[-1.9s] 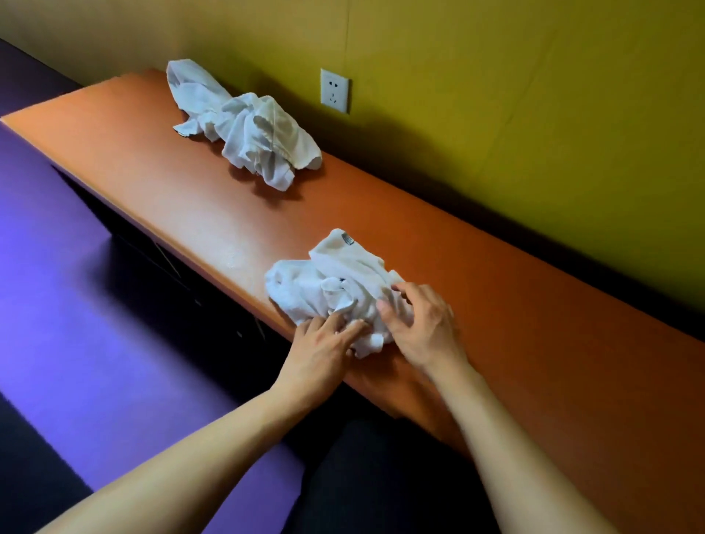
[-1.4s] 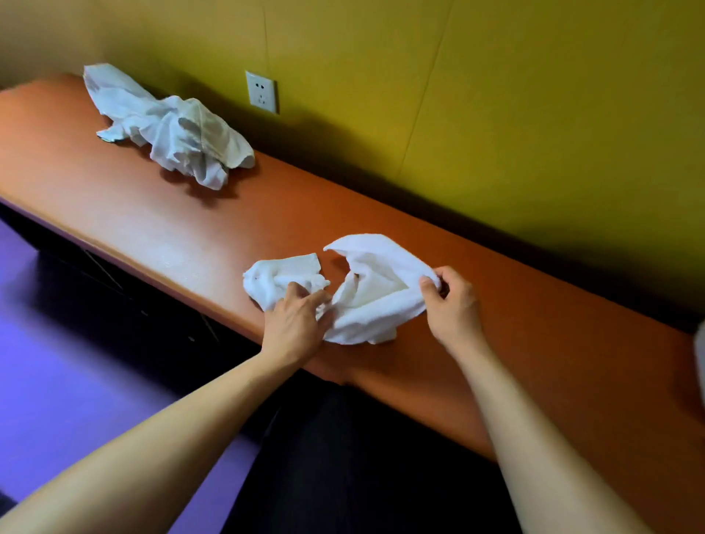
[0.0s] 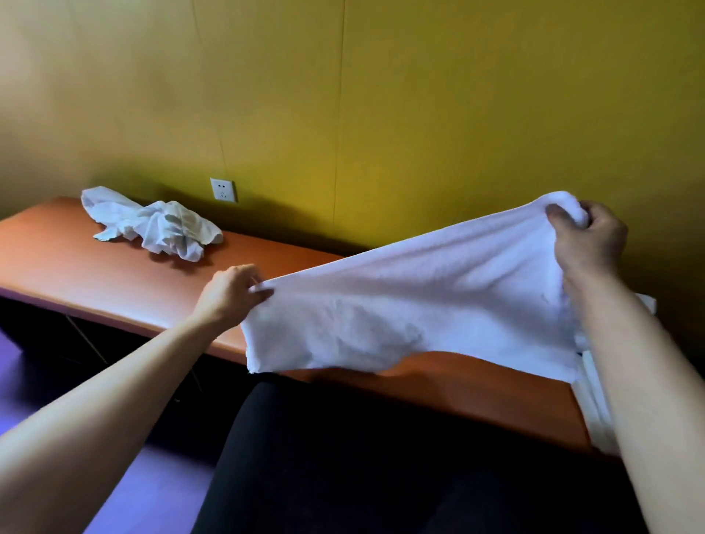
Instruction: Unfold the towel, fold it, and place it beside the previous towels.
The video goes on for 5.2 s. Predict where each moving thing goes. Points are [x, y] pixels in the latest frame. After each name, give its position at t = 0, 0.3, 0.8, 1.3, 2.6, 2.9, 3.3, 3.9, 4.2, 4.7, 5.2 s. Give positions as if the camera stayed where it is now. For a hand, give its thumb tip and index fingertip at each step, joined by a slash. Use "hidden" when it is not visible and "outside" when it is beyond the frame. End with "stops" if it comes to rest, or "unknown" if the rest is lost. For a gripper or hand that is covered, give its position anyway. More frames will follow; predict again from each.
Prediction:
white towel with green lettering: [424, 297] [430, 292] [384, 322] [381, 319] [402, 330] [410, 326] [376, 314] [343, 325] [345, 317] [354, 325] [356, 316]
left hand: [270, 294]/[260, 291] [216, 228]/[214, 225] unknown
right hand: [555, 204]/[560, 206] [639, 208]/[642, 212] [546, 273]/[551, 276] [504, 281]/[511, 285] [526, 322]/[523, 324] [526, 292]/[522, 292] [425, 257]/[422, 254] [332, 259]/[339, 256] [357, 322]/[361, 316] [395, 393]/[387, 378] [408, 365]/[404, 359]

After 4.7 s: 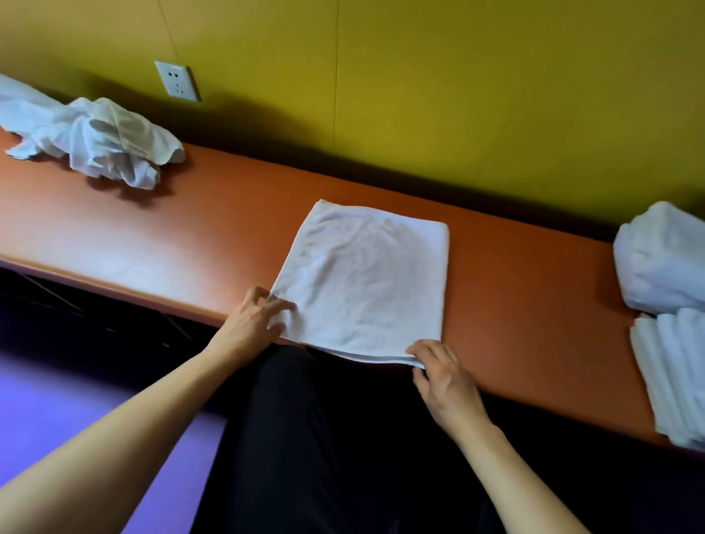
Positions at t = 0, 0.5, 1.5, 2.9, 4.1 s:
white towel with green lettering: [366, 284] [369, 276] [371, 289] [412, 301] [410, 313]
left hand: [282, 330]/[294, 306] [276, 320]/[277, 309] [313, 242]/[297, 228] [370, 375]/[387, 350] [368, 293]/[350, 288]
right hand: [419, 372]/[408, 353] [438, 342]/[435, 336] [443, 254]/[449, 247] [441, 393]/[430, 357] [454, 305]/[467, 305]

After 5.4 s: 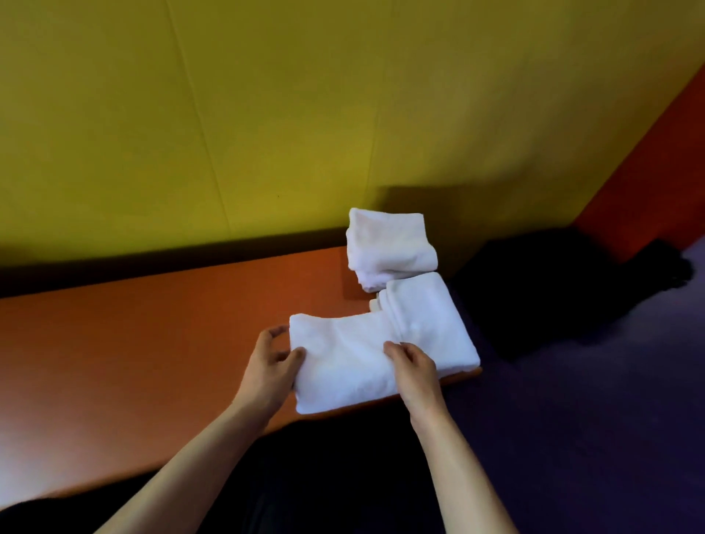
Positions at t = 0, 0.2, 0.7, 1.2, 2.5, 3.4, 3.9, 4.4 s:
white towel with green lettering: [345, 360] [388, 344] [424, 319] [422, 316] hidden hidden hidden hidden
left hand: [300, 344]/[289, 327] [352, 329]/[339, 303] [423, 339]/[426, 312] [408, 346]/[409, 315] outside outside outside outside/[18, 423]
right hand: [387, 347]/[382, 356] [430, 327]/[429, 329] [460, 316]/[467, 300] [445, 328]/[447, 305] outside outside outside outside

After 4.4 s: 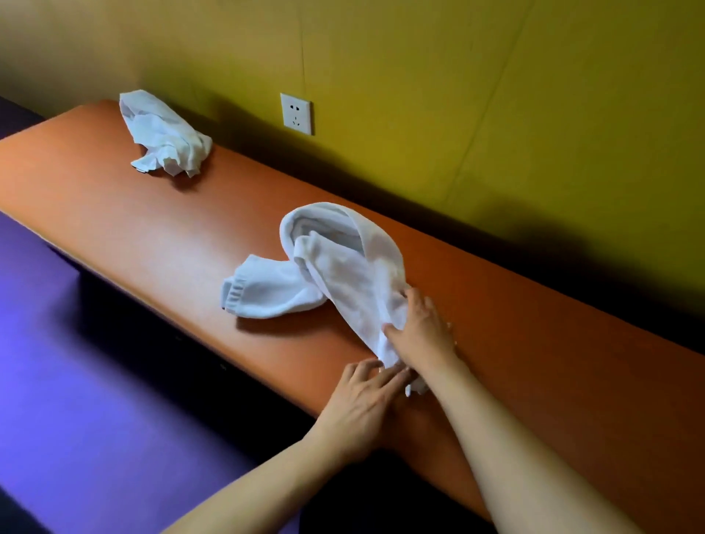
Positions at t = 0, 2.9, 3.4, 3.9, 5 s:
white towel with embossed lettering: [336, 275] [580, 485] [527, 386] [536, 394] [610, 434]
left hand: [390, 410]/[410, 372] [321, 229]/[307, 213] [382, 219]/[364, 211] [424, 263]/[415, 232] outside
right hand: [382, 321]/[402, 294] outside outside outside outside

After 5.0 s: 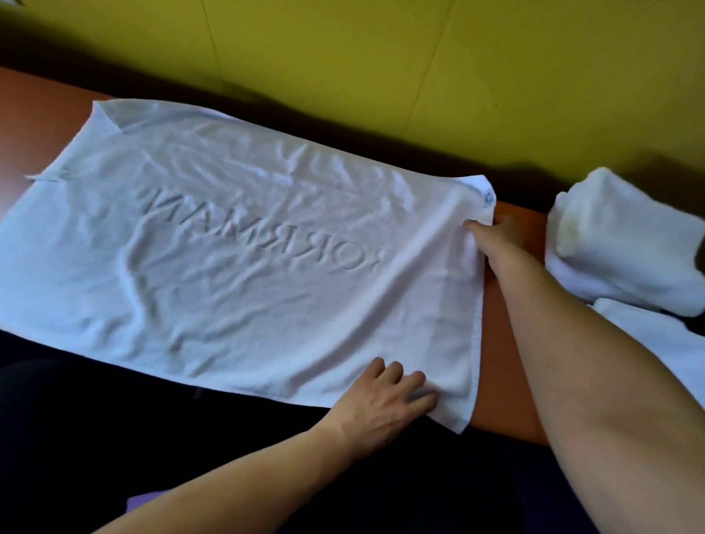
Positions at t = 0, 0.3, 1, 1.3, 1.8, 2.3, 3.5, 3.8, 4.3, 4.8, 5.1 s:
white towel with embossed lettering: [270, 253] [278, 256] [301, 269] [264, 269] [271, 274] [283, 272] [228, 271] [230, 279] [163, 343] [179, 321] [210, 259]
left hand: [402, 404]/[418, 394] [423, 380]/[419, 373] [371, 371]/[365, 357] [184, 325]/[166, 348] [193, 155]/[200, 155] [240, 193]/[234, 197] [78, 326]/[49, 326] [79, 326]/[76, 333] outside outside [8, 159]/[15, 193]
right hand: [463, 217]/[480, 221] [485, 194]/[489, 204] [532, 93]/[518, 122] [382, 84]/[376, 104] [323, 151]/[313, 173] [324, 155]/[312, 170] [302, 342]/[316, 336] [314, 391]/[329, 398] [370, 415]/[367, 408] [379, 309]/[381, 316] [375, 196]/[378, 207]

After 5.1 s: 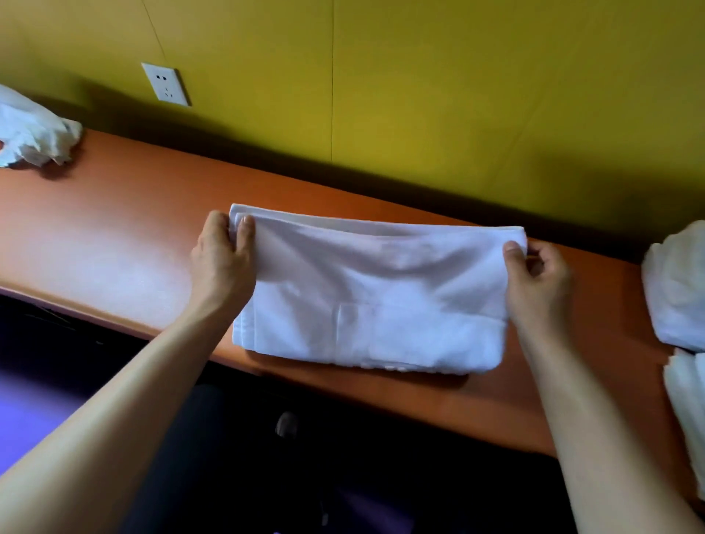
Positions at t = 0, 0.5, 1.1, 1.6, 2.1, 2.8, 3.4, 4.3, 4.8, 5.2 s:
white towel with embossed lettering: [372, 295] [368, 300] [380, 303] [399, 322] [401, 337] [402, 369] [395, 346] [447, 389] [673, 407] outside
left hand: [241, 216]/[236, 241] [287, 233]/[276, 229] [383, 337]/[378, 305] [379, 435]/[371, 376] [349, 424]/[353, 397] [345, 365]/[325, 315] [348, 306]/[321, 301] [409, 399]/[392, 393] [636, 392]/[584, 364] outside
right hand: [512, 244]/[512, 254] [462, 254]/[468, 245] [431, 321]/[437, 298] [419, 388]/[446, 370] [460, 439]/[458, 410] [458, 367]/[471, 370] [449, 325]/[469, 330] [513, 400]/[511, 386] outside outside

